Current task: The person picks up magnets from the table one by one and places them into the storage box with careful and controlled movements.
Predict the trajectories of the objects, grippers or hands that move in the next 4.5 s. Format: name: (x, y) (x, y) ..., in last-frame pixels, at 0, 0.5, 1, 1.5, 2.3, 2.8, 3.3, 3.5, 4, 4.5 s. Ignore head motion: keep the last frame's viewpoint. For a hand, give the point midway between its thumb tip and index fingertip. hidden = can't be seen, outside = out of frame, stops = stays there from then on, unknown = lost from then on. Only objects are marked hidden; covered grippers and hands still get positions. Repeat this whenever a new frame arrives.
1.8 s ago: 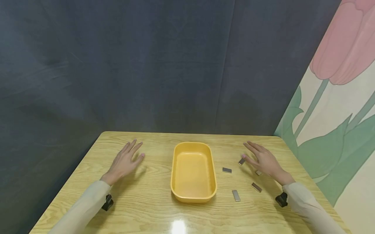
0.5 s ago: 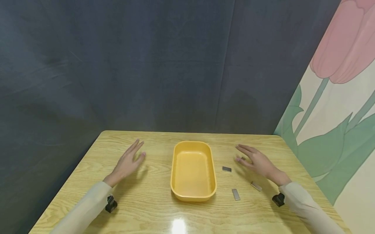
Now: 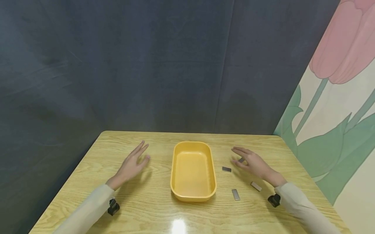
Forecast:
left hand: (153, 150) (156, 152) (161, 155) (168, 158) (173, 162) (176, 164) stops
right hand: (237, 156) (234, 158) (231, 161) (231, 165) (228, 169) (230, 171) stops

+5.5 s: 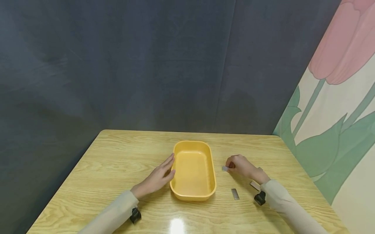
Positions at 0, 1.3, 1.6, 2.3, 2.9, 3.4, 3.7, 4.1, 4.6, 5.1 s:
small gray rectangular magnet: (226, 169) (224, 167) (221, 160) (215, 153) (205, 151) (198, 151) (195, 152) (193, 154) stops
right hand: (231, 169) (230, 166) (227, 161) (222, 154) (211, 152) (204, 151) (201, 151) (199, 153) stops

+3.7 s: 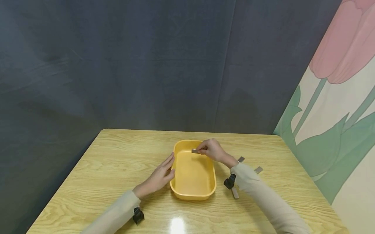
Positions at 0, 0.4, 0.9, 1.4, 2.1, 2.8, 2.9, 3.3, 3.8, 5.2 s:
small gray rectangular magnet: (196, 151) (194, 153) (192, 153) (191, 154) (187, 155) (184, 156) stops
right hand: (202, 151) (199, 152) (197, 151) (198, 153) (192, 154) (190, 156) stops

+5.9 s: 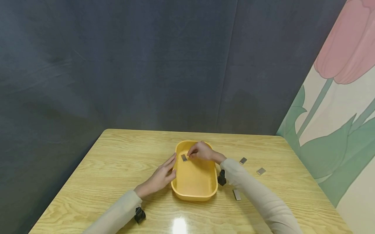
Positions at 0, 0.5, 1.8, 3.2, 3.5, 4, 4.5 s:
right hand: (193, 156) (195, 157) (201, 159) (213, 163) (217, 164) (222, 167) (226, 171)

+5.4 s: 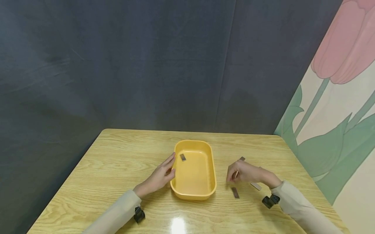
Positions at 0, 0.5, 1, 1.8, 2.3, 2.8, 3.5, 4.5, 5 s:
small gray rectangular magnet: (236, 193) (236, 193) (236, 193) (235, 192) (234, 192) (233, 191) (233, 191) (229, 188) (226, 184)
right hand: (233, 182) (236, 186) (239, 191) (240, 192) (239, 192) (238, 193) (238, 193) (235, 188) (232, 185)

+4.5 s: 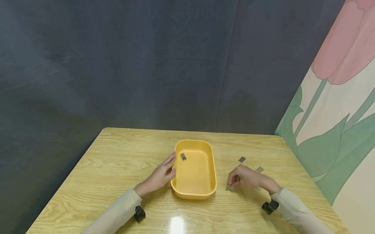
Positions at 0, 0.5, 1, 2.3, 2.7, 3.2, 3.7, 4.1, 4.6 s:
small gray rectangular magnet: (229, 188) (226, 184) (224, 176) (218, 171) (215, 171) (208, 171) (200, 173) (196, 175) (191, 177)
right hand: (234, 188) (232, 185) (230, 177) (224, 172) (220, 172) (214, 173) (207, 175) (203, 177) (197, 178)

